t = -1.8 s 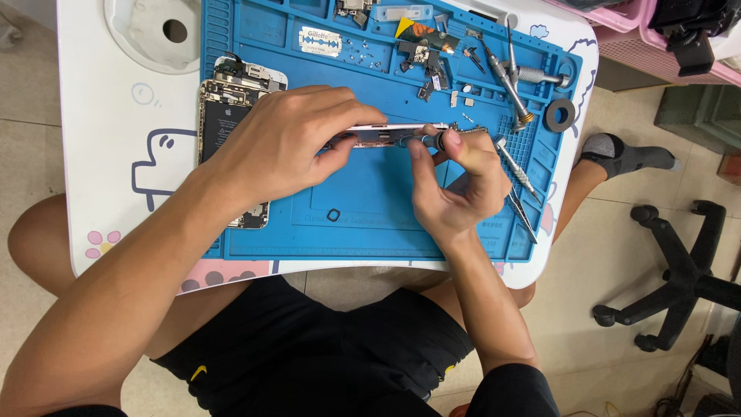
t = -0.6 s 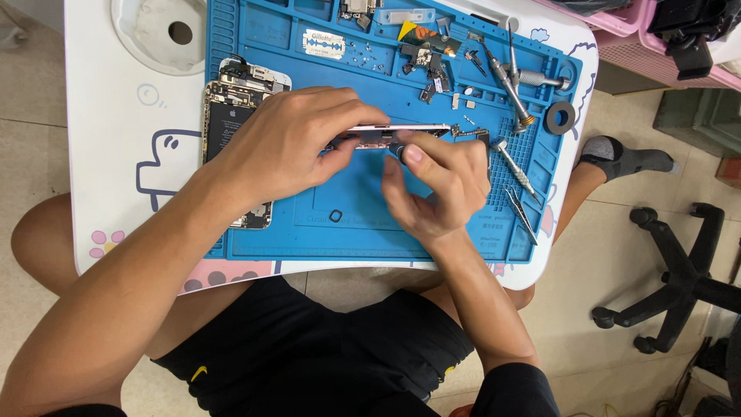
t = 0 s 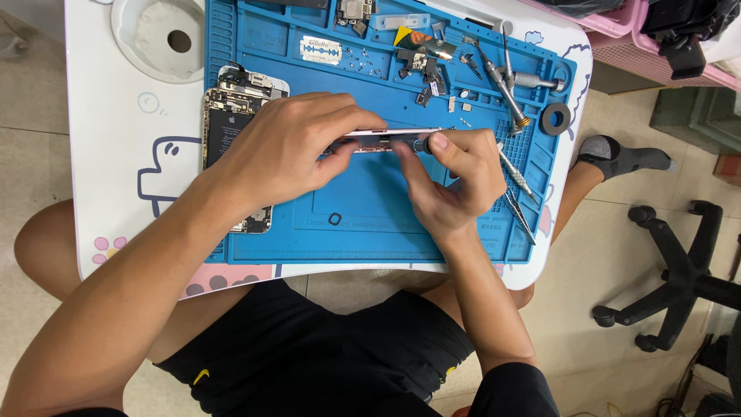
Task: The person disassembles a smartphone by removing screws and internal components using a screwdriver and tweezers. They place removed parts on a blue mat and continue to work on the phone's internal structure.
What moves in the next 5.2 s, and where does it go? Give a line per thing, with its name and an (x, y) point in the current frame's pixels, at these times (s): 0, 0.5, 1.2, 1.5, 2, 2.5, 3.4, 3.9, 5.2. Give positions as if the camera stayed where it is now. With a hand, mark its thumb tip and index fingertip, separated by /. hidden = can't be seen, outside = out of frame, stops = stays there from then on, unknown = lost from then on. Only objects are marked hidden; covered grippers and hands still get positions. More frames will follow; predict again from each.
rose-gold phone back housing: (383, 139) (380, 139) (380, 138) (379, 139) (379, 138) (378, 139) (380, 169) (383, 157) (371, 157)
blue precision screwdriver: (419, 145) (423, 139) (422, 145) (422, 143) (423, 140) (422, 137) (494, 63) (454, 46) (449, 57)
left hand: (347, 141)/(381, 126) (349, 142)/(381, 127) (350, 142)/(381, 126) (350, 141)/(382, 125) (347, 141)/(382, 125) (349, 140)/(380, 125) (356, 159)/(378, 161) (366, 152)/(381, 137) (382, 72)/(388, 70)
right hand: (403, 138)/(434, 142) (412, 138)/(439, 135) (399, 143)/(436, 139) (409, 149)/(438, 143) (405, 136)/(440, 132) (406, 138)/(440, 133) (494, 65)/(546, 46) (453, 49)/(496, 31) (459, 59)/(505, 38)

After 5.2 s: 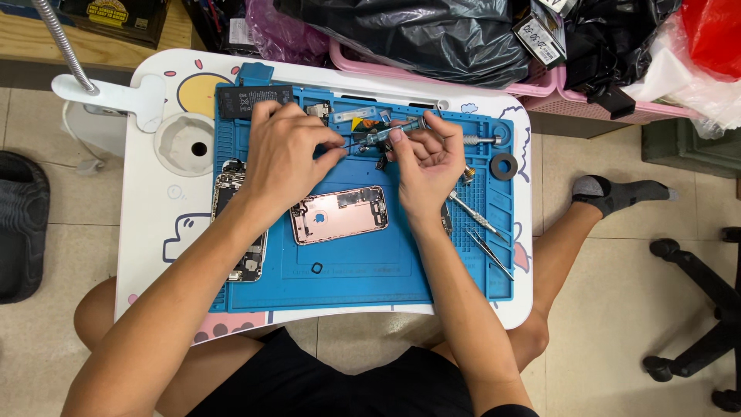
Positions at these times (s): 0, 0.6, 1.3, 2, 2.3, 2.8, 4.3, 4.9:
rose-gold phone back housing: (338, 215) (338, 215) (338, 215) (343, 213) (345, 209) (343, 201) stops
blue precision screwdriver: (388, 133) (387, 134) (417, 124) (421, 124) (427, 125) (459, 119) (390, 196) (388, 196)
left hand: (338, 151)/(340, 149) (342, 152)/(342, 147) (336, 143)/(339, 143) (324, 239)/(319, 193) (319, 228)/(322, 200) (320, 201)/(326, 203) (318, 198)/(317, 206) (317, 198)/(318, 206)
right hand: (395, 134)/(427, 115) (395, 133)/(425, 115) (420, 125)/(453, 111) (422, 126)/(455, 112) (429, 127)/(464, 113) (467, 120)/(503, 112) (385, 200)/(406, 191) (385, 201)/(405, 191)

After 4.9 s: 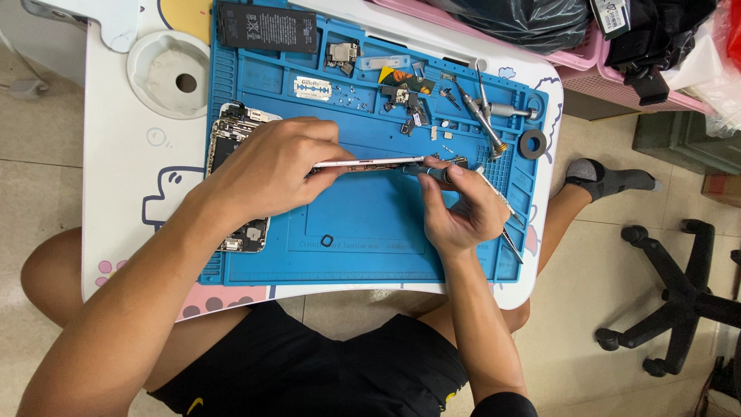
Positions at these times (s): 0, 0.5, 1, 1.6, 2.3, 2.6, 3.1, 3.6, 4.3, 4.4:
blue precision screwdriver: (426, 170) (420, 170) (425, 172) (428, 170) (427, 172) (416, 171) (421, 169) (418, 170) (410, 170) (410, 169)
right hand: (420, 175)/(448, 166) (406, 178)/(439, 167) (408, 169)/(436, 166) (416, 169)/(451, 162) (412, 170)/(447, 166) (402, 172)/(433, 169) (410, 168)/(428, 164) (405, 170)/(424, 166) (405, 173)/(415, 165) (394, 174)/(420, 167)

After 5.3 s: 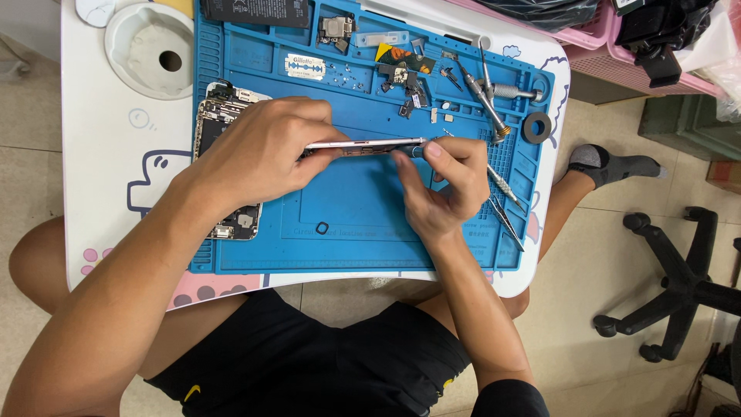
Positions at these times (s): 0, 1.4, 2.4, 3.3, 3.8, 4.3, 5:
rose-gold phone back housing: (364, 147) (363, 148) (363, 148) (364, 147) (364, 147) (365, 145) (356, 187)
blue precision screwdriver: (415, 151) (417, 153) (415, 147) (424, 148) (429, 151) (452, 153) (444, 71)
left hand: (339, 147)/(333, 157) (337, 148)/(333, 155) (337, 147)/(333, 153) (337, 147)/(333, 153) (335, 146)/(333, 153) (334, 149)/(338, 152) (338, 179)/(343, 160)
right hand: (401, 150)/(426, 144) (404, 152)/(427, 149) (404, 150)/(427, 138) (411, 151)/(442, 141) (415, 155)/(454, 142) (452, 153)/(506, 137) (451, 77)/(499, 57)

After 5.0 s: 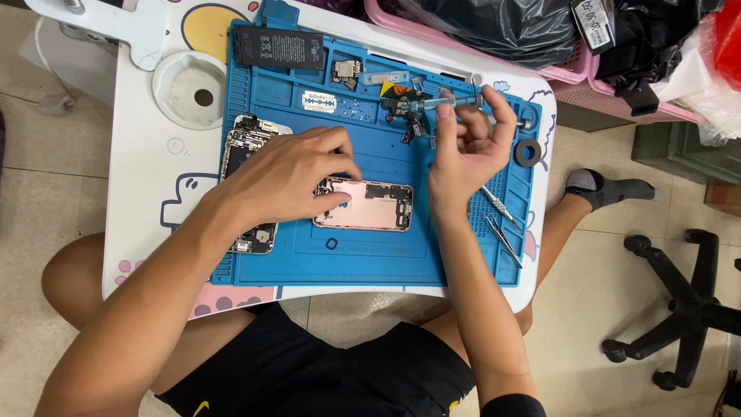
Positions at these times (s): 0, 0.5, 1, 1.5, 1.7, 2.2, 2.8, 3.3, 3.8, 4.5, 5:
blue precision screwdriver: (440, 103) (430, 108) (443, 111) (450, 112) (460, 111) (465, 111) (502, 162) (450, 212) (441, 207) stops
metal tweezers: (504, 241) (504, 241) (504, 241) (504, 241) (504, 241) (504, 241) (504, 241) (504, 241) (504, 241) (425, 242) (420, 243)
left hand: (346, 197)/(350, 180) (342, 142)/(346, 137) (364, 111)/(365, 114) (363, 110)/(365, 112) (368, 109)/(368, 101) (370, 139)/(365, 133) (350, 237)/(367, 177) (356, 234)/(369, 184) stops
right hand: (445, 108)/(486, 91) (425, 108)/(463, 94) (431, 108)/(467, 94) (438, 107)/(473, 94) (446, 108)/(479, 95) (447, 107)/(480, 94) (475, 157)/(487, 124) (437, 202)/(444, 190) (499, 236)/(502, 228) (428, 244)/(427, 237) (422, 245)/(421, 238)

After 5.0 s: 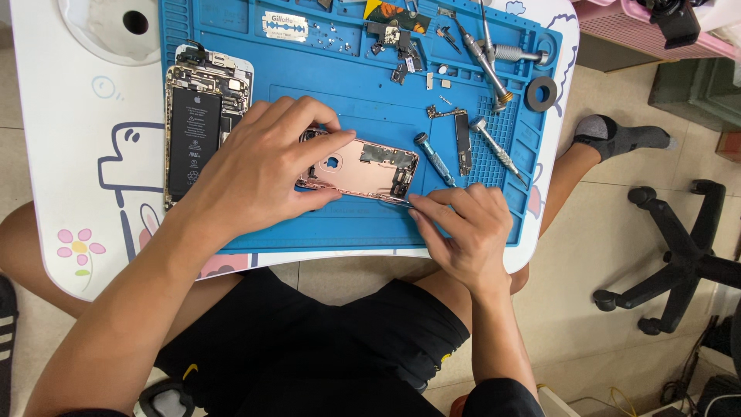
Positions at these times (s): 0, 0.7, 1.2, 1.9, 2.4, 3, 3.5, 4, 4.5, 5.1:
rose-gold phone back housing: (358, 168) (356, 167) (358, 170) (355, 169) (359, 181) (353, 185) (395, 109) (361, 119) (352, 143) (344, 147)
metal tweezers: (411, 205) (406, 205) (447, 113) (407, 72) (439, 168) (406, 185) (419, 161) (458, 170) (509, 188) (503, 184)
left hand: (336, 193)/(348, 135) (335, 195)/(346, 136) (341, 199)/(351, 137) (335, 202)/(351, 135) (343, 216)/(355, 132) (341, 230)/(346, 108) (355, 195)/(360, 143) (311, 143)/(319, 120) (294, 134)/(316, 123) (291, 130)/(311, 120)
right hand: (413, 207)/(412, 198) (415, 208)/(411, 201) (451, 118)/(451, 111) (421, 75)/(419, 64) (412, 164)/(421, 143) (393, 177)/(382, 178) (394, 144)/(383, 146) (456, 166)/(444, 149) (504, 175)/(501, 165) (503, 177)/(500, 165)

